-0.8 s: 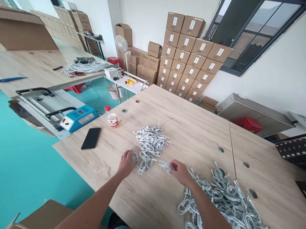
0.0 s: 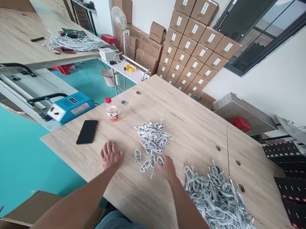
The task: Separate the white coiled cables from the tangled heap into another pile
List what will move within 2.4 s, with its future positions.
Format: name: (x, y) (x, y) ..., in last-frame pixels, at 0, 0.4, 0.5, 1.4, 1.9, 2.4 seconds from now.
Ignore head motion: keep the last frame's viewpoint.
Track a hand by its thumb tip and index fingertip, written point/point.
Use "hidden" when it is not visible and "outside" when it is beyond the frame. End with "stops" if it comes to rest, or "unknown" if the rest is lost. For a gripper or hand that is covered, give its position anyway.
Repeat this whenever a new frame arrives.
white coiled cable: hidden hidden hidden hidden (190, 165) (162, 135)
right hand: (161, 162)/(163, 156) (165, 171)/(164, 165) (146, 168)/(144, 159) (166, 131)/(166, 130) (188, 163)/(186, 157) (160, 134)/(160, 134)

